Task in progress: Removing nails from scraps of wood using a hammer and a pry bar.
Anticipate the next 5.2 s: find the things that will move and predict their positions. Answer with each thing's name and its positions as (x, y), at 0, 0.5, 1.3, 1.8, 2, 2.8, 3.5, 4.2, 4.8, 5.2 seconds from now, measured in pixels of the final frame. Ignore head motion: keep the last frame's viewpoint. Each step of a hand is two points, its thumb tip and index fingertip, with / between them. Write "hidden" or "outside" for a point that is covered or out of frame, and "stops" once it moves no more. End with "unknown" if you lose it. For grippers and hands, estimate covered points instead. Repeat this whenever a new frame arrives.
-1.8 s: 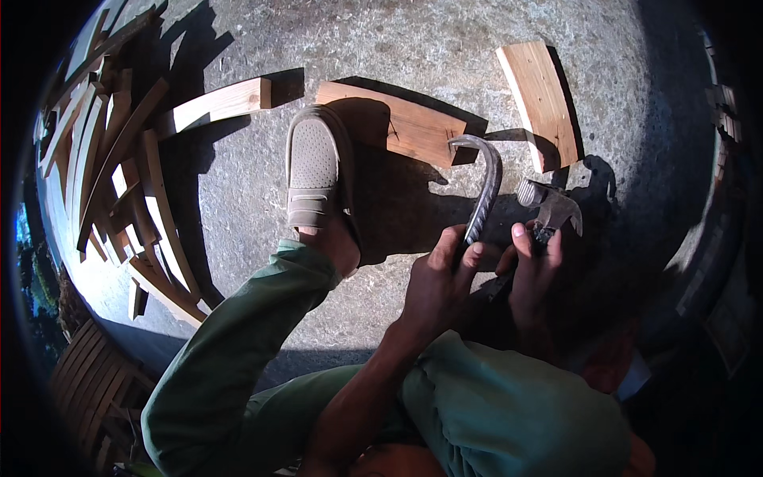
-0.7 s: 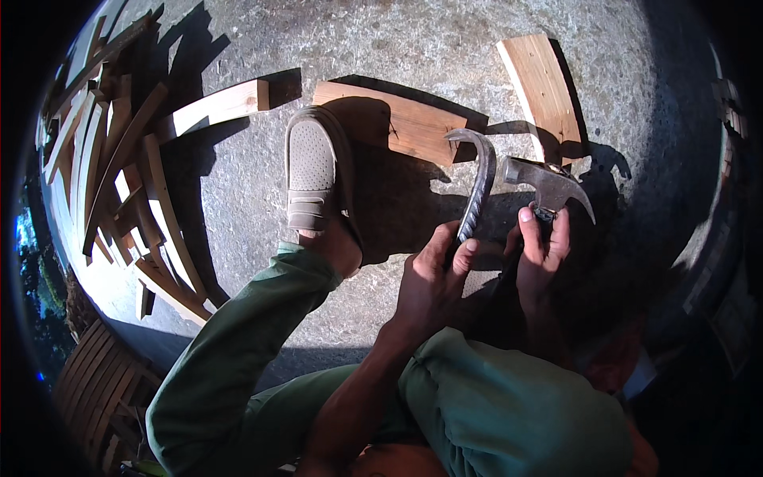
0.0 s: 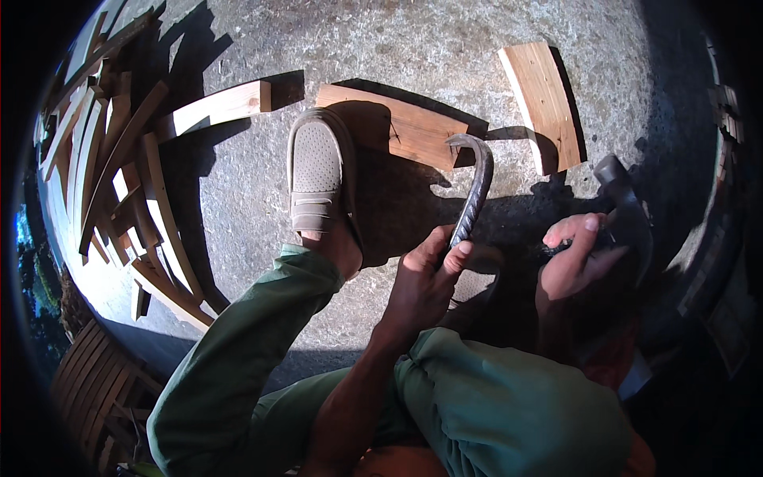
hooked rebar pry bar: (473, 204) (469, 200) (465, 204) (471, 203) (466, 202) (471, 201) (484, 205) (461, 202) (459, 203) (450, 209)
claw hammer: (625, 217) (621, 189) (536, 166) (682, 212) (533, 184) (538, 187) (561, 194) (538, 175) (535, 171) (535, 198)
left hand: (460, 245)/(459, 242) (475, 237)/(472, 237) (475, 234)/(478, 242) (473, 234)/(480, 243) (473, 235)/(473, 253) (479, 234)/(456, 250) (485, 233)/(471, 259) (464, 223)/(455, 254) (465, 228)/(455, 256) (455, 227)/(447, 253)
right hand: (572, 213)/(592, 193) (580, 197)/(588, 183) (525, 188)/(534, 175) (618, 204)/(624, 184) (540, 199)/(555, 180) (525, 206)/(545, 189) (540, 205)/(543, 205) (513, 191)/(522, 184) (520, 192)/(527, 183) (537, 215)/(554, 194)

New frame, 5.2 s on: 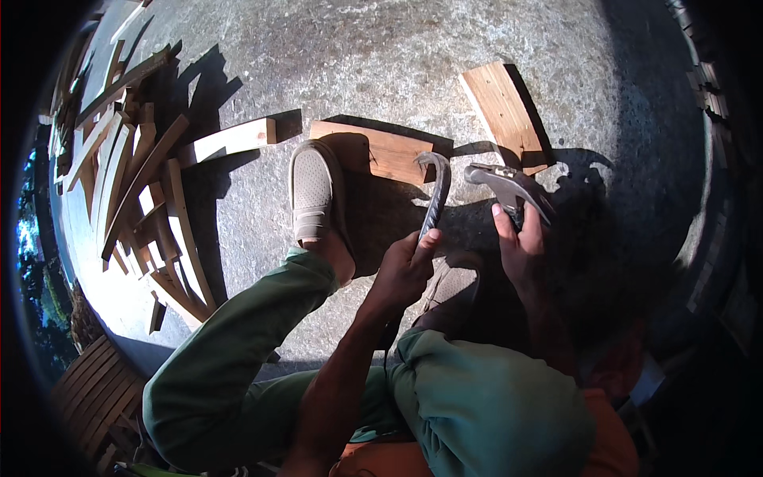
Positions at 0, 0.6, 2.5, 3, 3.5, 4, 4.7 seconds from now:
hooked rebar pry bar: (434, 210) (437, 201) (435, 204) (432, 201) (454, 195) (423, 224) (428, 265)
claw hammer: (510, 194) (503, 191) (497, 183) (563, 174) (521, 182) (521, 190) (495, 173)
left hand: (438, 225)/(434, 251) (442, 222)/(429, 251) (441, 217)/(437, 247) (439, 216)/(426, 247) (455, 222)/(436, 239) (435, 243)/(420, 266) (425, 303)/(407, 317)
right hand: (513, 210)/(529, 189) (506, 205)/(532, 184) (511, 186)/(525, 174) (525, 189)/(535, 180) (499, 199)/(508, 194) (515, 201)/(529, 197) (413, 183)/(422, 155)

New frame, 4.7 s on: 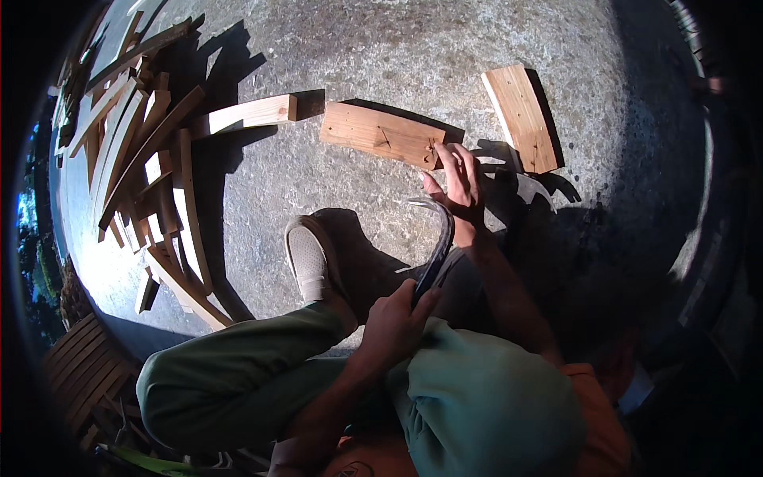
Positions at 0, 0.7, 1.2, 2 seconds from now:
hooked rebar pry bar: (439, 255) (462, 198) (453, 194) (478, 201)
claw hammer: (505, 173) (532, 192) (527, 194) (508, 162)
left hand: (435, 291)/(414, 306) (464, 217)/(448, 245) (457, 212)/(443, 240) (483, 226)/(458, 242)
right hand: (426, 177)/(438, 151) (513, 212)/(542, 207) (507, 206)/(534, 199) (428, 151)/(430, 141)

